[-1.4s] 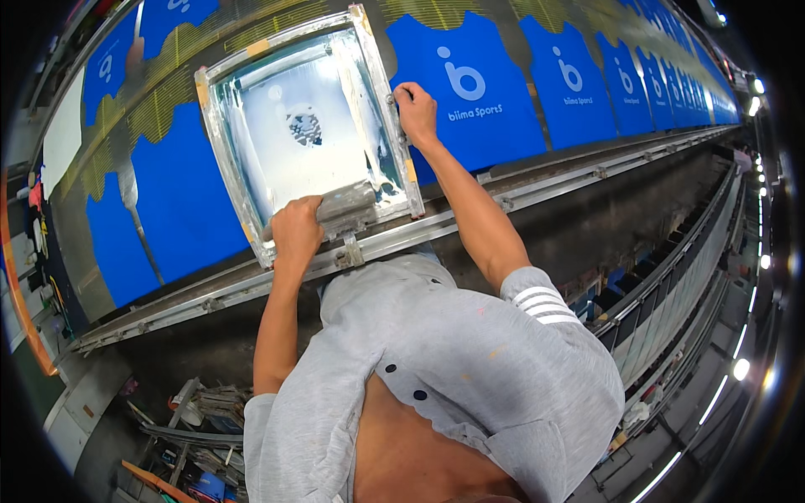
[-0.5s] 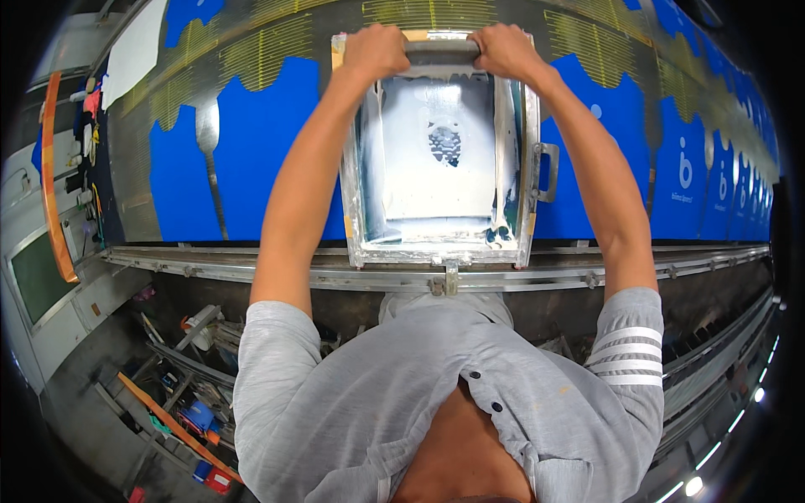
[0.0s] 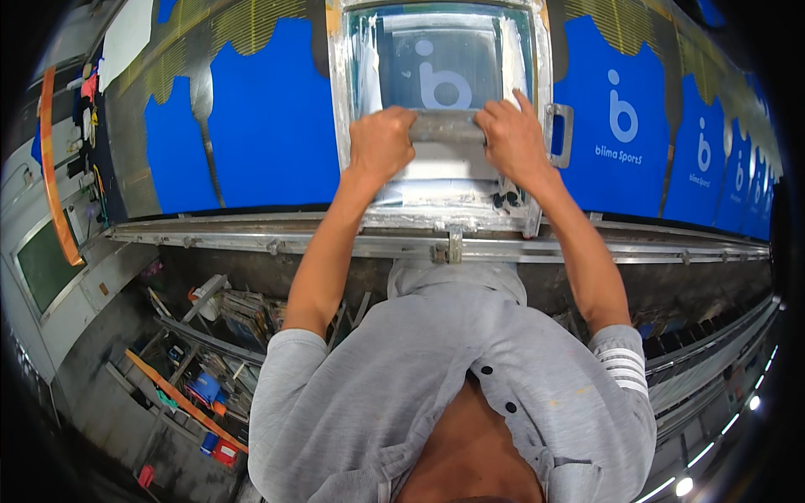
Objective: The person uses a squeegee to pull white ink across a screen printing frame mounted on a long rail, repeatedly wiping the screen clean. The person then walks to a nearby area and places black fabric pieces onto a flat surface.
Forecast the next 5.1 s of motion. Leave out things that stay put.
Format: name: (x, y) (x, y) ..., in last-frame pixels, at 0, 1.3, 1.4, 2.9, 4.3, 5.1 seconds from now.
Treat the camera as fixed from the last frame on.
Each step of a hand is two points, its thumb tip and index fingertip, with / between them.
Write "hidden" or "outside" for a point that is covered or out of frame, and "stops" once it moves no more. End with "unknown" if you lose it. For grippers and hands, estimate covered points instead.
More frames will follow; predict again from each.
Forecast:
teal-edged screen printing frame: (443, 107) (448, 116) (447, 112) (282, 126) (270, 123) (288, 118)
metal squeegee: (447, 128) (451, 94) (450, 108) (316, 96) (271, 128) (290, 172)
left hand: (399, 132)/(413, 119) (429, 101)/(441, 85) (429, 117)/(443, 100) (307, 69)/(322, 77) (247, 136)/(258, 122) (271, 170)/(277, 158)
right hand: (494, 128)/(487, 126) (560, 104)/(562, 104) (560, 100)/(562, 102) (372, 91)/(384, 90) (295, 121)/(291, 120) (361, 90)/(383, 83)

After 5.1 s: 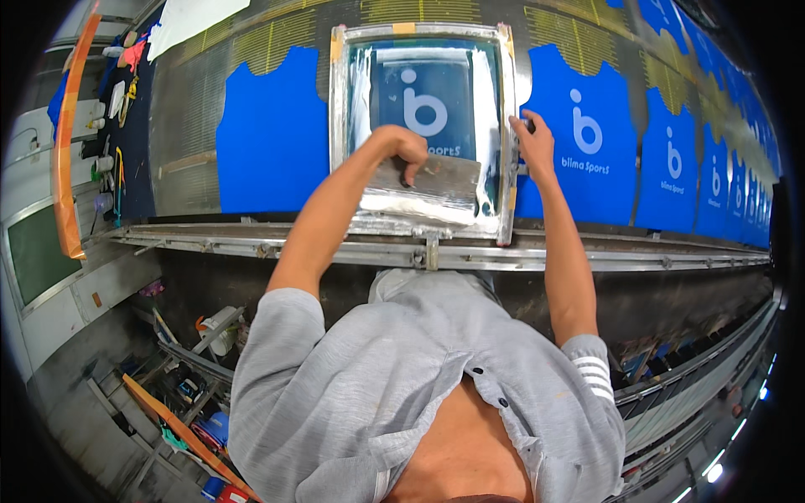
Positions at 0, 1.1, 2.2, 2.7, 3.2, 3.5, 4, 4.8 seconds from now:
teal-edged screen printing frame: (424, 130) (382, 114) (317, 139) (292, 141) (292, 141) (292, 141) (292, 141) (326, 134)
metal squeegee: (424, 184) (371, 201) (296, 205) (305, 93) (296, 123) (297, 193) (293, 213) (303, 186)
left hand: (405, 178)/(405, 168) (340, 207)/(354, 191) (292, 206)/(295, 201) (283, 103)/(292, 96) (272, 129)/(279, 125) (274, 195)/(282, 183) (277, 223)/(287, 207) (289, 178)/(299, 172)
right hand: (515, 117)/(521, 116) (456, 100)/(459, 102) (391, 108)/(395, 107) (324, 94)/(324, 88) (322, 117)/(318, 115) (322, 190)/(318, 189) (306, 224)/(300, 205) (380, 121)/(401, 112)

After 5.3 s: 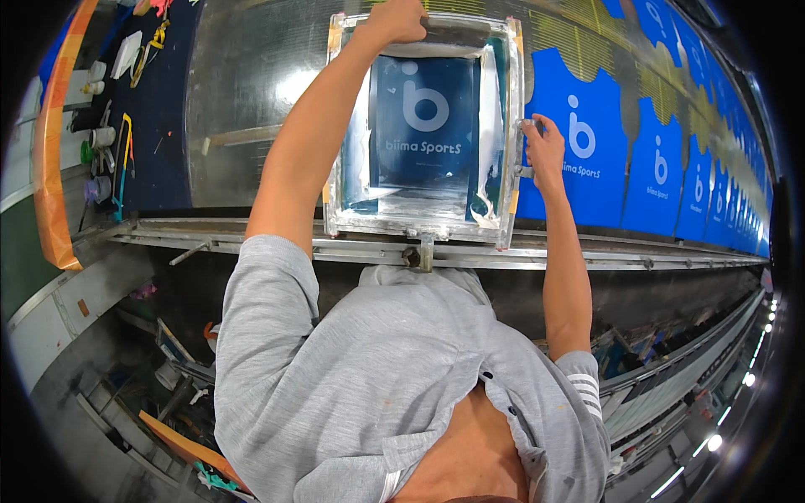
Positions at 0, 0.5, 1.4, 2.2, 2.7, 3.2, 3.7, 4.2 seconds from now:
teal-edged screen printing frame: (424, 126) (426, 126) (457, 86) (126, 229) (106, 312) (90, 296) (90, 282) (77, 288)
metal squeegee: (425, 48) (425, 182) (279, 229) (174, 312) (145, 353) (127, 347) (113, 332) (88, 348)
left hand: (410, 33)/(420, 25) (407, 185)/(422, 172) (293, 254)/(288, 239) (170, 326)/(171, 314) (146, 368)/(144, 354) (126, 361)/(126, 348) (111, 344)/(110, 331) (90, 359)/(89, 351)
right hand: (525, 123)/(531, 119) (525, 119)/(533, 114) (556, 135)/(553, 124) (118, 276)/(104, 251) (90, 286)/(85, 279) (82, 286)/(77, 278) (91, 294)/(85, 284) (100, 290)/(100, 286)

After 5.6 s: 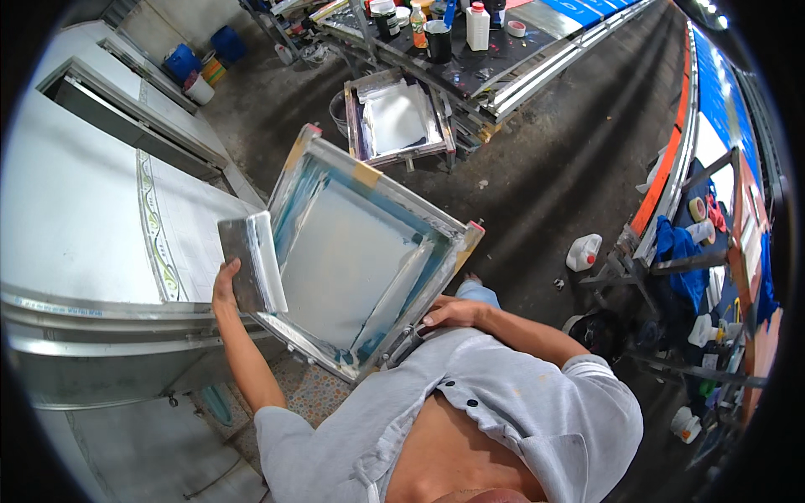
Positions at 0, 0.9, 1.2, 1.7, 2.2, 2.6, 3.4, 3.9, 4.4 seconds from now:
teal-edged screen printing frame: (352, 262) (316, 258) (311, 228) (300, 229) (306, 224) (311, 224) (345, 115) (389, 113) (397, 121)
metal squeegee: (253, 263) (244, 302) (239, 278) (240, 284) (249, 277) (249, 270) (313, 181) (361, 189) (364, 170)
purple-edged screen printing frame: (398, 118) (377, 113) (355, 119) (324, 105) (329, 97) (337, 103) (336, 110) stops
left hand: (237, 259)/(241, 255) (224, 301)/(230, 304) (225, 276)/(230, 280) (222, 280)/(232, 288) (230, 270)/(241, 285) (231, 262)/(241, 275) (303, 176)/(309, 182) (348, 185)/(358, 189) (362, 169)/(362, 172)
right hand: (429, 317)/(407, 309) (435, 157)/(435, 163) (409, 160)/(409, 163) (368, 131)/(368, 134) (364, 112)/(362, 114) (365, 113)/(367, 117) (409, 161)/(410, 160) (469, 151)/(471, 155) (477, 155)/(484, 163)

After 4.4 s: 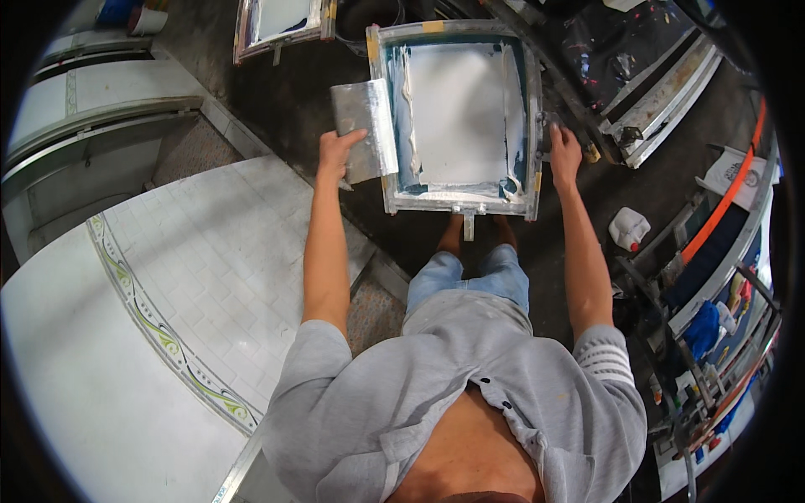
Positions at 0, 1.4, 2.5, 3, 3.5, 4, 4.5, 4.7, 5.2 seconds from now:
teal-edged screen printing frame: (458, 119) (623, 177) hidden hidden hidden hidden hidden hidden hidden
left hand: (363, 134)/(361, 131) (685, 236)/(691, 226) (693, 70)/(686, 71) unknown
right hand: (552, 128)/(556, 133) (678, 197)/(666, 190) unknown

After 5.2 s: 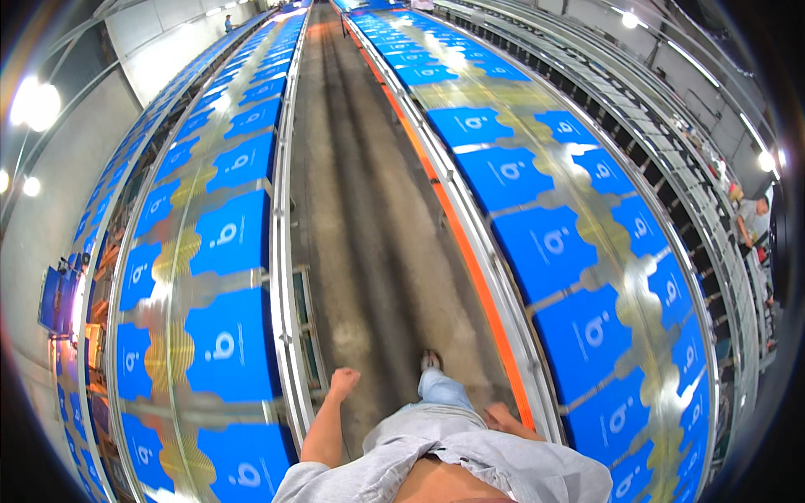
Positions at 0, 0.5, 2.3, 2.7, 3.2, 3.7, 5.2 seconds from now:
left hand: (356, 375)/(355, 379) (338, 297)/(341, 307) (316, 112)/(314, 115) (321, 89)/(322, 90) (320, 83)/(320, 85) (324, 57)/(333, 55) (348, 58)/(354, 56)
right hand: (480, 413)/(484, 417) (439, 244)/(438, 248) (375, 105)/(375, 109) (375, 104)/(376, 107) (371, 62)/(371, 66) (334, 54)/(345, 52) (379, 63)/(380, 63)

